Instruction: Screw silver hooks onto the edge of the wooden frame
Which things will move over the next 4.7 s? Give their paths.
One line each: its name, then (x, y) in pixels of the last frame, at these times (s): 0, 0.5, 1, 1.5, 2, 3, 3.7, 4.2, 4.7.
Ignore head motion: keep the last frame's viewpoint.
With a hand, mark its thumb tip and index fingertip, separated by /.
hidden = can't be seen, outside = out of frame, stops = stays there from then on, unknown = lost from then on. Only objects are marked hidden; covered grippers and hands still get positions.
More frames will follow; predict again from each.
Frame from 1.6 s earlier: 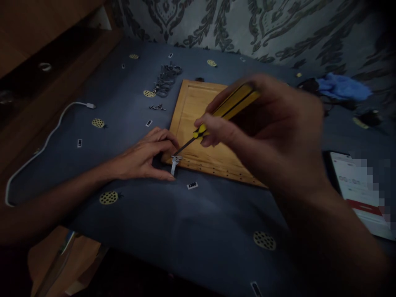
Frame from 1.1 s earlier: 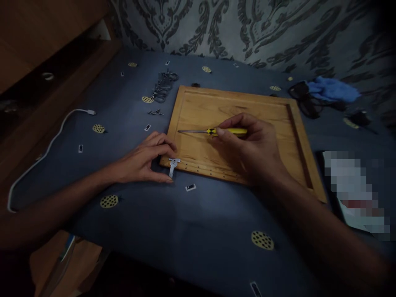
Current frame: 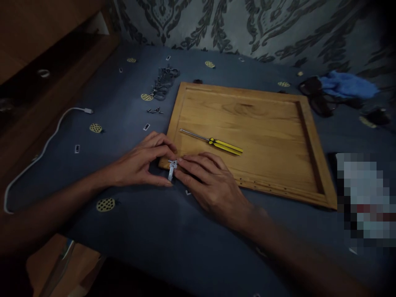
left hand: (174, 185)/(175, 164) (174, 185)/(176, 162) (173, 189)/(176, 162) (146, 106)/(153, 103) (140, 103)/(153, 94) (139, 102)/(148, 96) (140, 102)/(152, 108) (143, 104)/(150, 112) (152, 123)/(154, 120)

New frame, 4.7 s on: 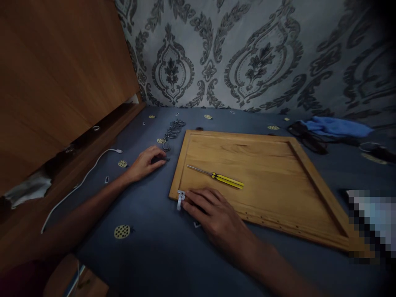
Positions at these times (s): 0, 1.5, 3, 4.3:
small dark screw: hidden (169, 156) (185, 194) (186, 193)
left hand: (165, 160)/(166, 158) (170, 157)/(169, 159) (189, 197)/(183, 197) (190, 199)/(181, 198)

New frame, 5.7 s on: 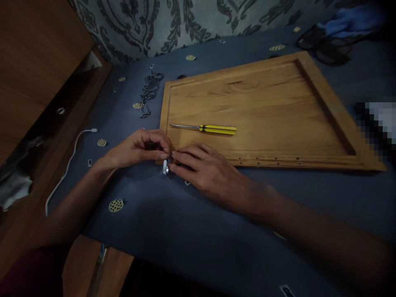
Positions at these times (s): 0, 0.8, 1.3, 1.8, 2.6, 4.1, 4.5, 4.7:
small dark screw: (169, 155) hidden hidden hidden (166, 180) (165, 186) (155, 158) (160, 155)
left hand: (171, 158)/(169, 157) (160, 165)/(163, 163) (151, 169)/(163, 173) (150, 171)/(166, 171) (162, 182)/(166, 179) (161, 185)/(162, 188) (156, 159)/(153, 162) (163, 156)/(159, 160)

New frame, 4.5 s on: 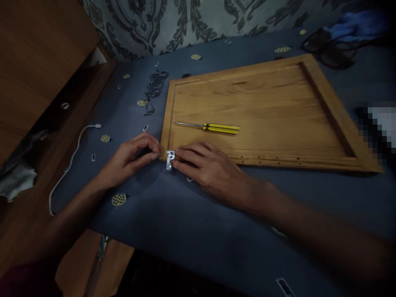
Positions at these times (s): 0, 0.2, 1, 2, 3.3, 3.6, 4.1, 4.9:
small dark screw: (159, 154) (164, 152) (171, 154) (171, 158) stops
left hand: (160, 155)/(157, 158) (167, 153)/(162, 156) (173, 153)/(168, 157) (174, 146)/(168, 150) (174, 175)/(173, 154) stops
right hand: (181, 167)/(171, 164) (180, 168)/(171, 163) (182, 167)/(172, 163) (181, 167)/(172, 163) (183, 164)/(171, 160) (182, 154)/(160, 154) (178, 155)/(165, 160) (220, 135)/(209, 130)

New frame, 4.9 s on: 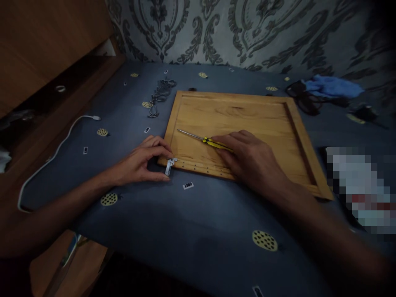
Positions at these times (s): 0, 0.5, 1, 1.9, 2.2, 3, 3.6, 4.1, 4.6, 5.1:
yellow and black screwdriver: (207, 141) (230, 125) (218, 127) (201, 141) (198, 142) (174, 125) (177, 123) (188, 110) (183, 116) (182, 118)
right hand: (219, 149)/(209, 143) (209, 123)/(233, 121) (195, 129)/(214, 142) (183, 143)/(198, 152) (179, 146)/(192, 151) (144, 132)/(171, 133) (152, 133)/(170, 131) (157, 116)/(183, 128) (156, 125)/(182, 132) (160, 126)/(189, 134)

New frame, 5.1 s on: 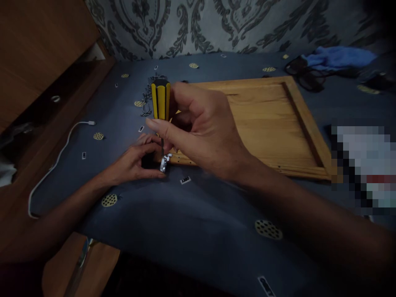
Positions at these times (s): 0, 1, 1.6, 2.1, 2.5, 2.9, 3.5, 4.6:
right hand: (139, 122)/(170, 127) (144, 126)/(164, 119) (143, 128)/(157, 131) unknown

